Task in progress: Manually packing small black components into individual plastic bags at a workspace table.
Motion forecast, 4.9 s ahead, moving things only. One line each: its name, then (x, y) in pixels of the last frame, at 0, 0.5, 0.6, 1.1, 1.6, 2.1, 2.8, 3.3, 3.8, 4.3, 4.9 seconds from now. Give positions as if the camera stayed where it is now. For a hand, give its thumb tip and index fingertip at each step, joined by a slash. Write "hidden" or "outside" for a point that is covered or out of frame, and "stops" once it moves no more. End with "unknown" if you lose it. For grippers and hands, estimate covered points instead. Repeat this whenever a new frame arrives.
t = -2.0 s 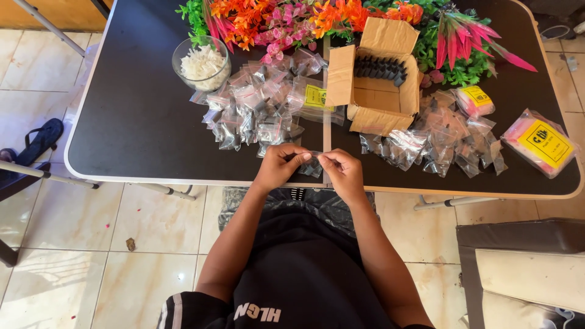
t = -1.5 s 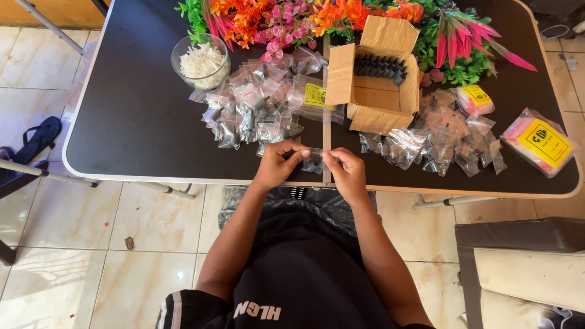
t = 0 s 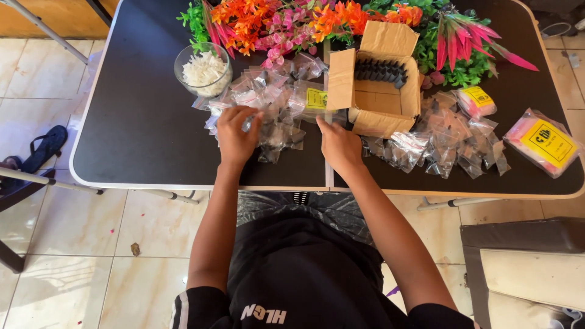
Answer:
small clear zip bag: hidden hidden hidden hidden (317, 121) (323, 124) (313, 134) (291, 124) (312, 121) (315, 127) (315, 134)
clear pack of zip bags with yellow label: (315, 101) (313, 89) (313, 88) (311, 95) (313, 99) stops
left hand: (262, 112)/(258, 112) (253, 120)/(252, 117) (254, 120)/(253, 118) (253, 122)/(254, 120) (254, 124)/(255, 122) (255, 125)/(256, 124) (294, 140)/(284, 117) (286, 119)/(287, 118) (317, 147)/(313, 138) (309, 133)/(307, 118) (308, 136)/(310, 127)
right hand: (326, 132)/(319, 118) (324, 124)/(321, 101) (323, 122)/(320, 101) (311, 118)/(318, 123) (309, 135)/(322, 135) (322, 129)/(323, 130) (310, 140)/(325, 142) (321, 132)/(335, 138) (327, 140)/(335, 137) (318, 136)/(329, 129) (322, 134)/(332, 128)

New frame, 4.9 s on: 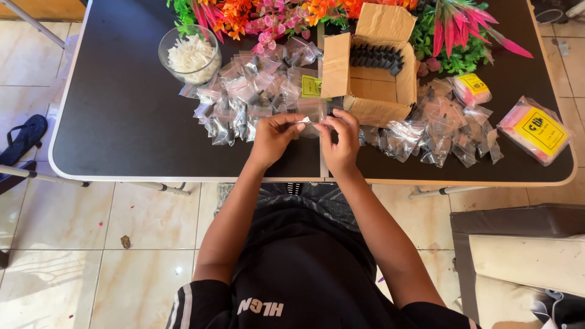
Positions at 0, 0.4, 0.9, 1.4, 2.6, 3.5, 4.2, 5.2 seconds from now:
small clear zip bag: (311, 123) (311, 118) (311, 114) (309, 117) (297, 129) (302, 130) (304, 140) (303, 145)
left hand: (303, 126)/(305, 116) (307, 127)/(301, 113) (311, 131)/(306, 121) (307, 133)/(307, 126) (295, 134)/(281, 105) (310, 150)/(296, 109) (317, 149)/(311, 128) (317, 152)/(308, 130)
right hand: (318, 123)/(329, 117) (312, 133)/(325, 131) (307, 130)/(309, 131) (308, 130)/(307, 133) (309, 129)/(306, 128) (313, 128)/(310, 131) (312, 133)/(312, 138) (402, 66)/(407, 60)

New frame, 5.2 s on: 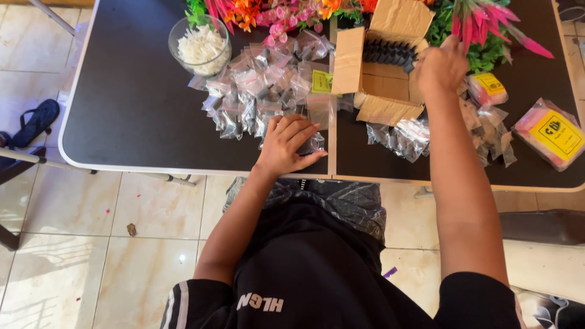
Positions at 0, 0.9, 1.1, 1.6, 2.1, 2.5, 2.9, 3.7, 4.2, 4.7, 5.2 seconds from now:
small black component: hidden hidden (411, 63) (343, 117) (318, 141) (312, 146) (311, 144) hidden hidden hidden hidden
left hand: (326, 151)/(318, 128) (327, 151)/(318, 128) (328, 152)/(318, 128) (323, 146)/(313, 123) (321, 148)/(315, 126) (319, 148)/(314, 130) (319, 147)/(319, 126) (318, 143)/(317, 141) (314, 140)/(311, 142) (318, 146)/(311, 141) (314, 137)/(310, 138)
right hand: (417, 64)/(422, 58) (431, 57)/(433, 56) (427, 60)/(429, 55) (355, 119)/(359, 122) (320, 140)/(321, 139) (307, 149)/(313, 142) (321, 142)/(326, 137) (318, 145)/(320, 141) (323, 141)/(322, 139) stops

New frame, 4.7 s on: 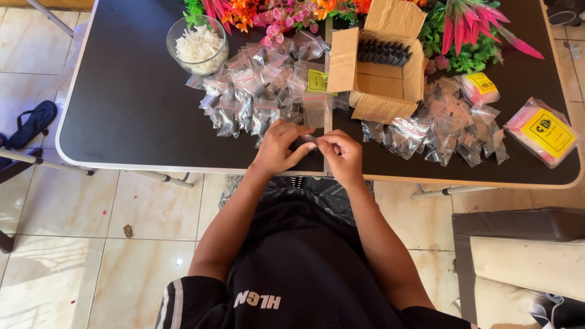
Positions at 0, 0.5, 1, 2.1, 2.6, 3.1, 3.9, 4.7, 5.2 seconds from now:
small clear zip bag: (309, 141) (310, 141) (286, 118) hidden hidden hidden hidden hidden hidden
small clear zip bag: (317, 111) (317, 111) (317, 111) (320, 120) (326, 117) (311, 132) (316, 128) (321, 133) (317, 133)
left hand: (314, 143)/(308, 137) (311, 134)/(307, 135) (270, 103)/(263, 101) (303, 119)/(290, 109) (308, 121)/(298, 117) (306, 130)/(308, 119) (301, 127)/(312, 120) (319, 143)/(306, 138) (313, 135)/(311, 136)
right hand: (318, 140)/(318, 139) (317, 137)/(315, 136) (317, 123)/(331, 115) (335, 120)/(336, 113) (338, 124)/(344, 106) (319, 136)/(320, 124) (321, 125)/(321, 117) (308, 136)/(319, 137) (308, 136)/(315, 138)

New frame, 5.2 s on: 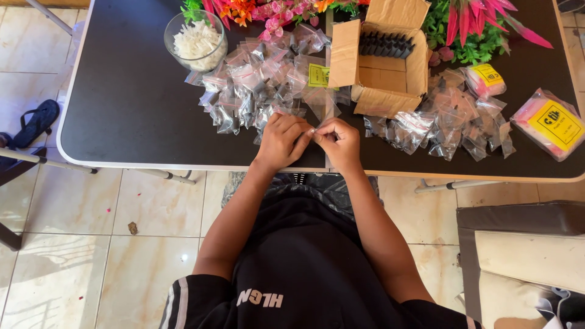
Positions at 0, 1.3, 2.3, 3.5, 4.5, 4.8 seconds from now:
small clear zip bag: (317, 129) (318, 132) (308, 134) (308, 119) (310, 135) (310, 133)
left hand: (313, 131)/(311, 131) (326, 142)/(321, 117) (322, 144)/(314, 118) (301, 127)/(294, 105) (322, 142)/(314, 120) (322, 142)/(313, 119)
right hand: (308, 132)/(315, 134) (319, 135)/(324, 126) (313, 136)/(313, 135) (326, 122)/(324, 124) (374, 70)/(375, 67) (370, 47)/(367, 36)

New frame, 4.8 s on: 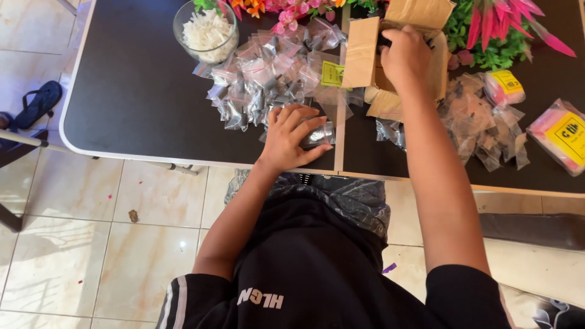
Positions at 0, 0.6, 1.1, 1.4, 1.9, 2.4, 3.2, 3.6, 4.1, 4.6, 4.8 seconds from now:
small clear zip bag: (320, 134) (319, 133) (319, 137) (318, 136) (319, 135) (320, 142) (320, 136) (319, 143) (321, 142) (307, 120) (300, 121)
small black component: hidden (378, 72) (335, 133) (322, 136) (315, 137) (315, 137) (315, 138) (318, 146) (319, 145) (306, 125) (297, 117)
left hand: (332, 144)/(324, 120) (332, 145)/(323, 118) (331, 148)/(326, 121) (329, 147)/(325, 122) (328, 149)/(325, 121) (325, 139)/(321, 141) (325, 143)/(323, 130) (324, 137)/(320, 135) (322, 132)/(319, 133) (299, 115)/(302, 118) (288, 99)/(290, 103)
right hand: (386, 45)/(383, 33) (392, 73)/(392, 79) (348, 130)/(349, 132) (332, 133)/(328, 134) (326, 140)/(337, 127) (319, 141)/(322, 136) (330, 140)/(329, 139) (327, 140)/(326, 139) (330, 140)/(328, 137) (336, 135)/(337, 134) (328, 128)/(334, 123)

